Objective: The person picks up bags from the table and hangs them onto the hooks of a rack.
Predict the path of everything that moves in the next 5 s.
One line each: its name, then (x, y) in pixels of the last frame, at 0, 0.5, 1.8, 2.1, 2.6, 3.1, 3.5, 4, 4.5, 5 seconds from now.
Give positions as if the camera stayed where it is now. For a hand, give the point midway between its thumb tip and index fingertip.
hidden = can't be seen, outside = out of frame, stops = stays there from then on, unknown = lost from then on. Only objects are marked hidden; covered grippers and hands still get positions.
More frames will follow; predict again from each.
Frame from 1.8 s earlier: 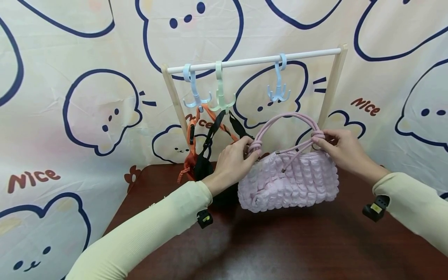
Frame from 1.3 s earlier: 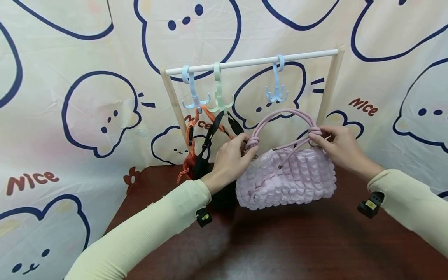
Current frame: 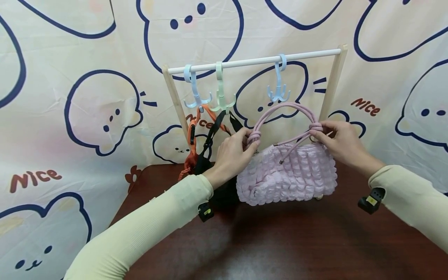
pink quilted handbag: (286, 169) (286, 168) (287, 158) (286, 157) (284, 156) (283, 154) stops
left hand: (253, 139) (253, 139) (252, 128) (251, 125) (249, 121) (248, 118) stops
right hand: (306, 132) (307, 130) (306, 117) (306, 115) (304, 113) (302, 110) stops

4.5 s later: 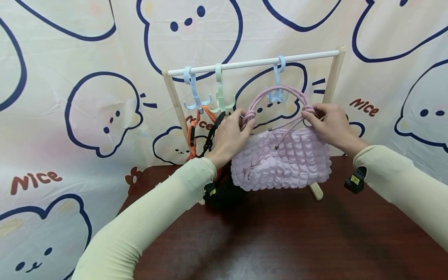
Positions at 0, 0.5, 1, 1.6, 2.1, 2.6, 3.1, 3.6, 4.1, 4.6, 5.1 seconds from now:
pink quilted handbag: (281, 154) (282, 152) (281, 152) (278, 155) (278, 156) (277, 159) (277, 160) (276, 161) (276, 164) (277, 166) (277, 167)
left hand: (248, 119) (249, 117) (249, 118) (247, 120) (247, 121) (247, 122) (247, 125) (247, 125) (246, 128) (247, 133) (249, 135)
right hand: (299, 113) (300, 111) (298, 112) (296, 116) (296, 119) (296, 121) (295, 124) (296, 126) (295, 128) (294, 131) (291, 133)

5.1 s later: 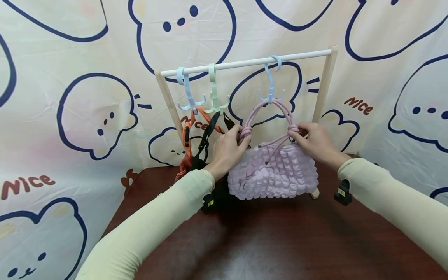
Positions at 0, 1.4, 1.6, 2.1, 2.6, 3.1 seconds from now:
left hand: (244, 135) (250, 141) (250, 142) (248, 144) (247, 143) (245, 145)

